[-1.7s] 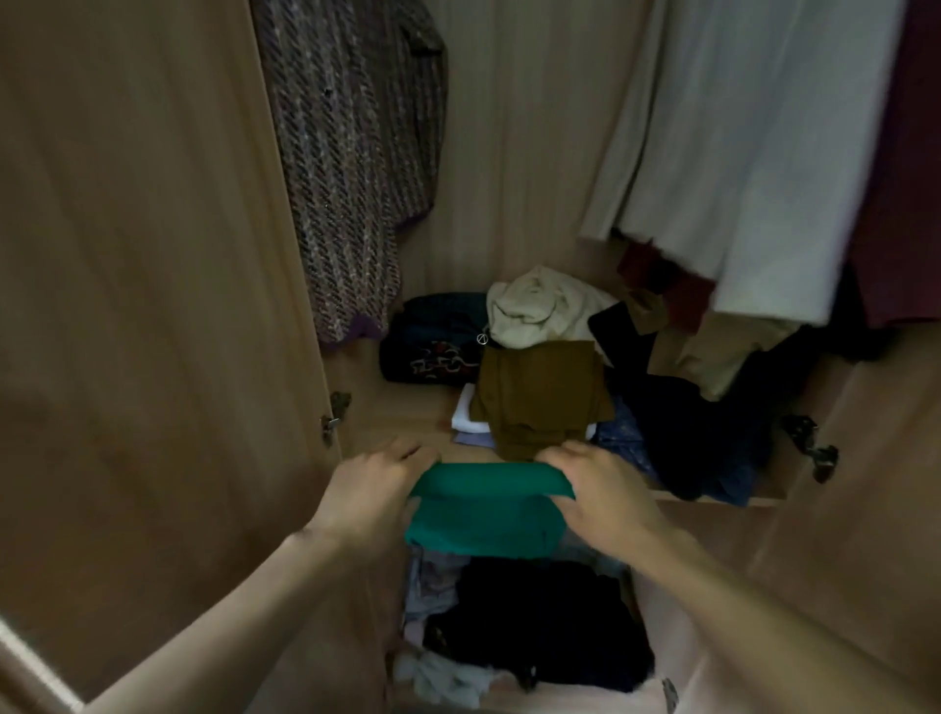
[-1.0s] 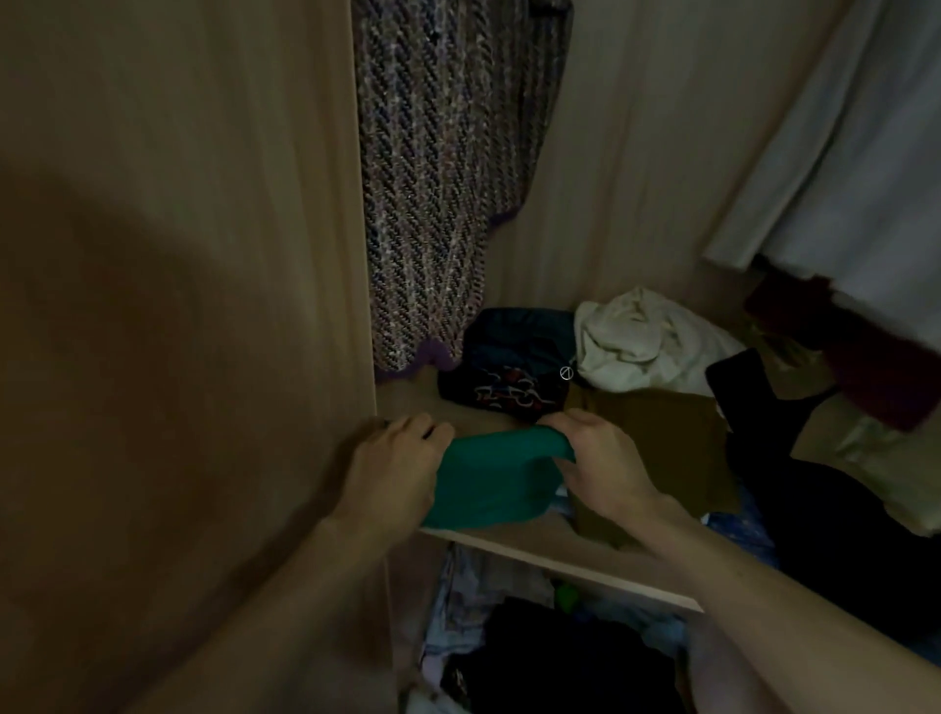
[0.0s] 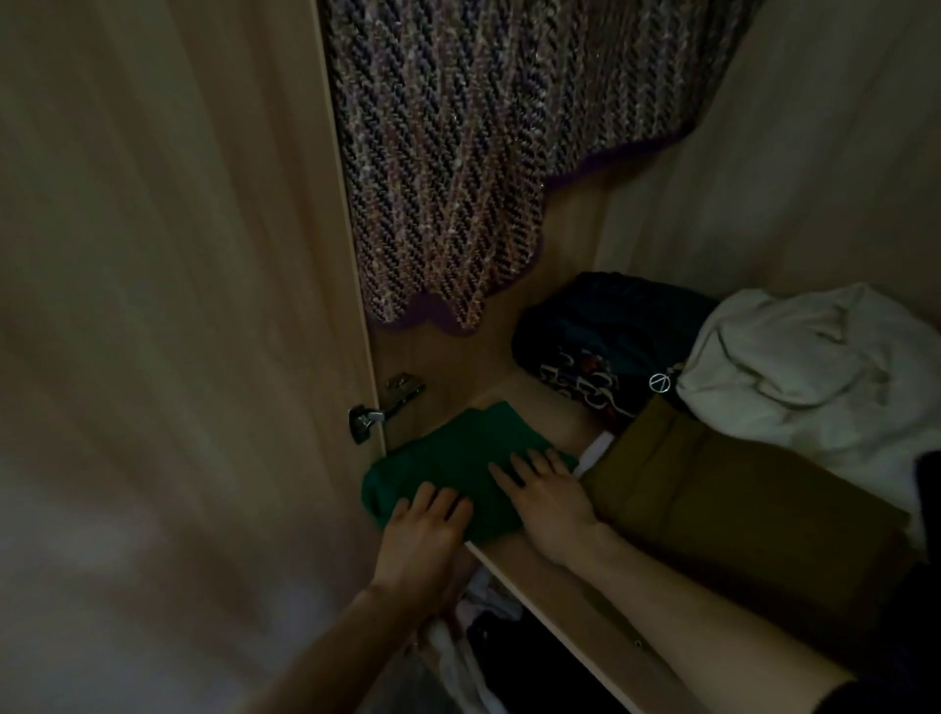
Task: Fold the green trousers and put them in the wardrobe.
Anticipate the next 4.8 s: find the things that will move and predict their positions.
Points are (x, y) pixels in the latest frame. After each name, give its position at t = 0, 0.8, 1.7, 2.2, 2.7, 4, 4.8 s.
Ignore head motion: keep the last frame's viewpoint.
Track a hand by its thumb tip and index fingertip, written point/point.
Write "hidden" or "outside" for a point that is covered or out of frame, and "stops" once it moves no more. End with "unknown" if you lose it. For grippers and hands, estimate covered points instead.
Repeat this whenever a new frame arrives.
folded green trousers: (460, 468) (483, 447) (502, 432) (495, 435) stops
light wooden wardrobe door: (174, 324) (174, 324) (174, 324) (174, 324) (174, 324) (85, 140) outside
left hand: (444, 566)/(458, 518) (473, 489)/(461, 444) (483, 479)/(481, 438) (473, 521)/(485, 468) outside/(475, 693) unknown
right hand: (521, 501)/(494, 453) (471, 467)/(489, 429) (497, 465)/(511, 432) (475, 567)/(510, 510) outside outside unknown

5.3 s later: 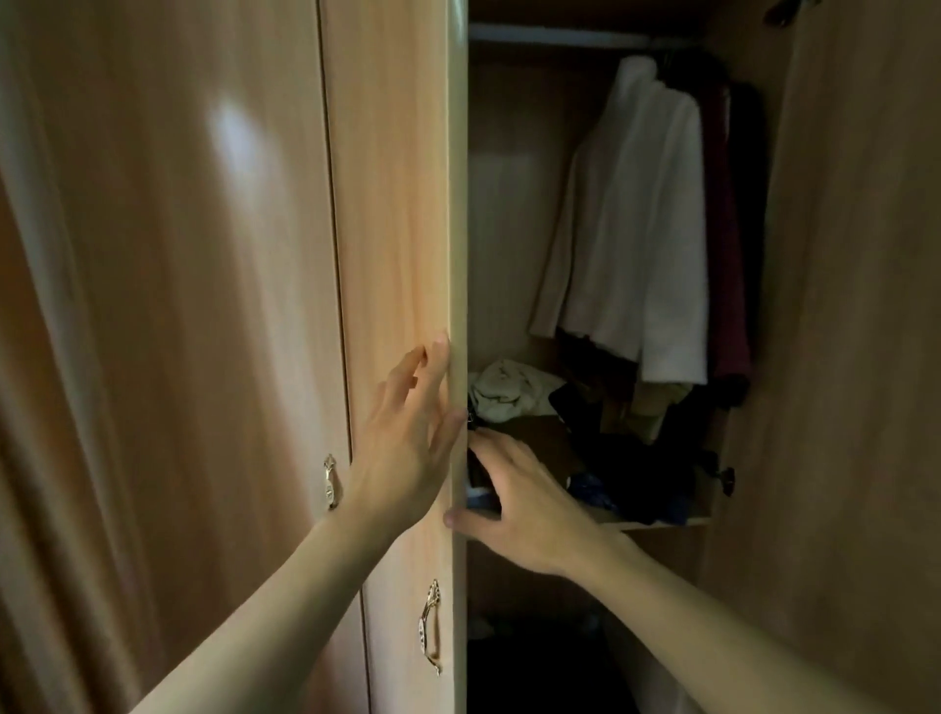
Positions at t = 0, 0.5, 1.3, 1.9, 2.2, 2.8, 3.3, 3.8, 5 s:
light wooden wardrobe door: (400, 331) (439, 295) (434, 288) (425, 290) (426, 314) (436, 325) stops
light wooden wardrobe door: (850, 353) (850, 353) (850, 353) (850, 353) (850, 353) (850, 353) (850, 353) (850, 353) (726, 356)
left hand: (464, 404)/(439, 338) (540, 412)/(544, 354) (529, 411)/(543, 343) (512, 405)/(529, 348) (510, 410)/(530, 347) (548, 398)/(539, 356) (689, 454)/(675, 417) (858, 488)/(828, 436) (812, 491)/(772, 423)
right hand: (440, 511)/(457, 423) (546, 430)/(549, 395) (564, 396)/(567, 383) (556, 377)/(575, 367) (553, 378)/(563, 363) (581, 389)/(593, 380) (762, 422)/(783, 409) outside (775, 413)/(830, 327)

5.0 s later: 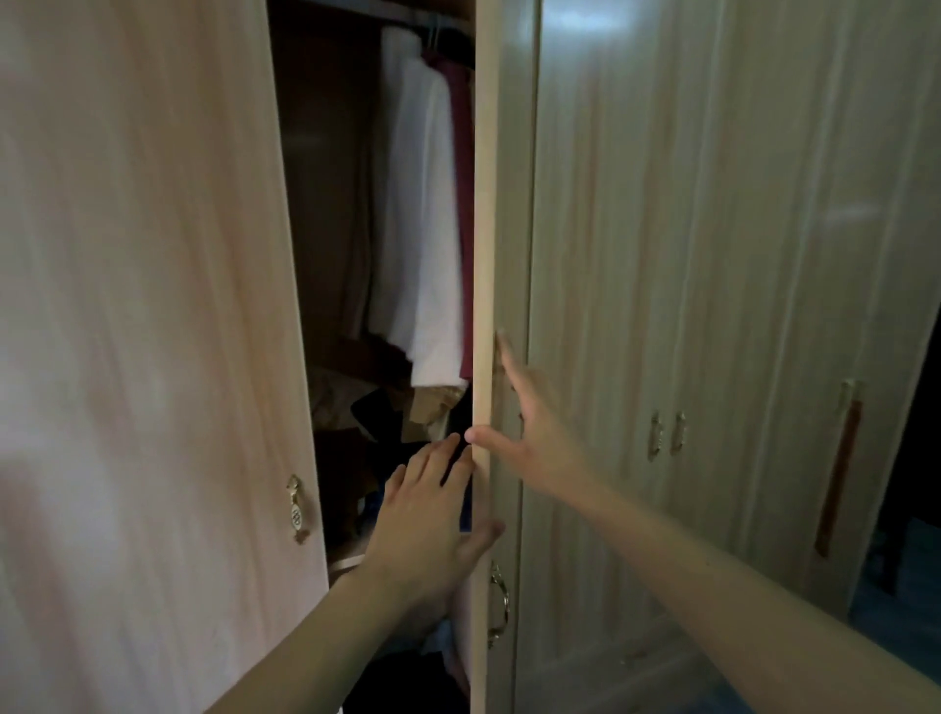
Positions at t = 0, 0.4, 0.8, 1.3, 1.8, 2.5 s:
light wooden wardrobe door: (497, 353) (460, 327) (437, 345) (427, 322) (424, 326) (416, 301)
left hand: (503, 511)/(476, 435) (382, 471)/(366, 414) (340, 457)/(327, 406) (332, 439)/(300, 355) (325, 421)/(311, 352) (317, 413)/(308, 355)
right hand: (458, 428)/(503, 325) (358, 401)/(388, 317) (325, 395)/(351, 312) (320, 391)/(340, 308) (324, 379)/(342, 311) (329, 395)/(329, 335)

